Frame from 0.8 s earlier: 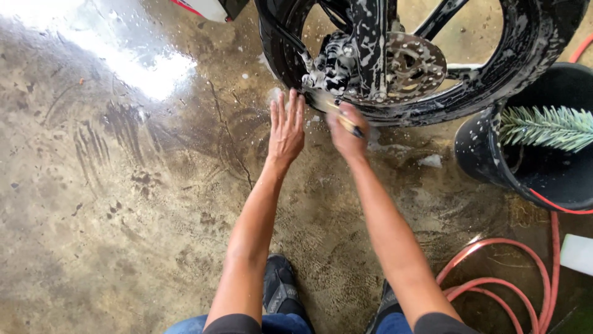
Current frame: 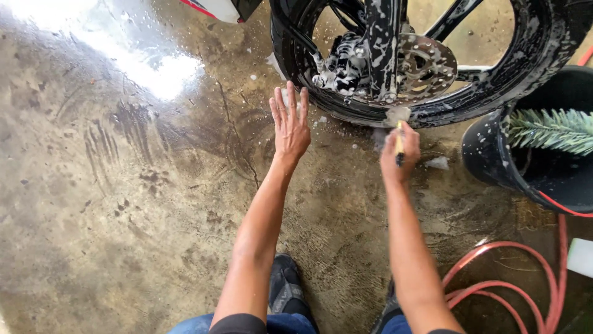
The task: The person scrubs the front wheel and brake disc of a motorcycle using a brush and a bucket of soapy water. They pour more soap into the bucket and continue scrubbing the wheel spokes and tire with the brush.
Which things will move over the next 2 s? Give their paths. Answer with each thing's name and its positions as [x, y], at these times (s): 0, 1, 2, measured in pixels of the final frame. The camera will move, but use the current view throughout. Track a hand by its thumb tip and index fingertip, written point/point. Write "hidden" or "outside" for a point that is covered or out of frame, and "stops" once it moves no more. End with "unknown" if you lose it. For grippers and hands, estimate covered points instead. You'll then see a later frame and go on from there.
wooden-handled paintbrush: [399, 137] outside [548, 134]
left hand: [290, 120]/[302, 86] [478, 167]/[489, 153] [499, 152]/[510, 135]
right hand: [385, 124]/[385, 120] [581, 129]/[575, 136] [496, 170]/[481, 165]

